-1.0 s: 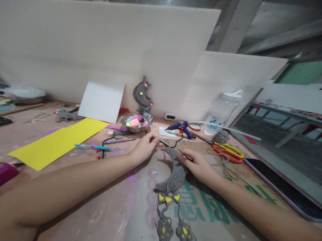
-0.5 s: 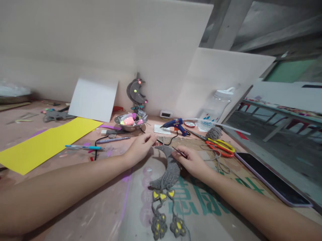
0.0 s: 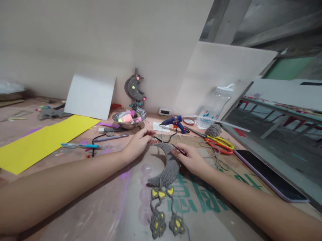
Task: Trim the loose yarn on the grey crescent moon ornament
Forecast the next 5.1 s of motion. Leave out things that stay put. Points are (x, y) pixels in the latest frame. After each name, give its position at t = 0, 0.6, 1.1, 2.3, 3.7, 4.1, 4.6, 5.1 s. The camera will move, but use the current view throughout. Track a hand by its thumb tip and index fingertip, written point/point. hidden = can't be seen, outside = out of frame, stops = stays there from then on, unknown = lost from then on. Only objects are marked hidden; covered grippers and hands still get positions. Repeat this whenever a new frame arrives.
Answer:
grey yarn crescent moon ornament with yellow charms: (171, 168) (171, 169) (170, 168) (170, 169) (169, 167) (169, 167) (167, 162) (169, 166)
left hand: (154, 134)/(156, 136) (164, 144)/(161, 149) (163, 142)/(161, 149) (164, 143)/(161, 149) (162, 144)/(160, 150) (155, 133)/(155, 141) (157, 137)/(158, 142) (158, 136)/(159, 138)

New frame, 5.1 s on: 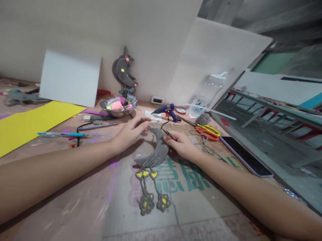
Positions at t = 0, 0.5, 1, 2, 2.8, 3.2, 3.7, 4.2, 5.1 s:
grey yarn crescent moon ornament with yellow charms: (160, 152) (159, 157) (159, 155) (158, 158) (158, 155) (157, 155) (158, 155) (157, 157) (165, 132)
small dark thread snips: (170, 135) (164, 135) (162, 135) (160, 139) (161, 136) (161, 136) (162, 136) (161, 138) (178, 129)
left hand: (150, 123)/(151, 126) (154, 131)/(150, 140) (155, 131)/(151, 140) (156, 133)/(152, 143) (154, 132)/(152, 140) (155, 132)/(152, 139) (155, 133)/(152, 141) (156, 133)/(153, 142) (155, 105)/(155, 111)
right hand: (163, 137)/(168, 144) (163, 139)/(162, 136) (165, 139)/(162, 133) (164, 140)/(161, 136) (165, 139)/(162, 134) (165, 139)/(162, 135) (166, 139)/(163, 134) (164, 141)/(161, 136) (167, 134)/(166, 143)

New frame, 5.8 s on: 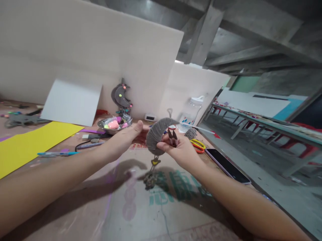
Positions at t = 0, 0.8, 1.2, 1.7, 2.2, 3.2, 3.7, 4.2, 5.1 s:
grey yarn crescent moon ornament with yellow charms: (154, 135) (152, 129) (151, 141) (148, 144) (148, 145) (150, 152) stops
small dark thread snips: (173, 138) (175, 143) (164, 155) (159, 154) (159, 154) (160, 159) (157, 162) stops
left hand: (146, 125)/(157, 134) (149, 131)/(147, 137) (152, 151)/(148, 151) (148, 148)/(142, 151) (145, 144)/(141, 152) (150, 153)/(147, 162) (150, 153)/(150, 161) stops
right hand: (157, 145)/(161, 144) (162, 143)/(158, 140) (154, 156)/(155, 157) (152, 155)/(151, 158) (153, 155)/(151, 158) (159, 162)/(156, 152) (160, 164)/(157, 160) (158, 166)/(159, 162) (158, 166)/(160, 163)

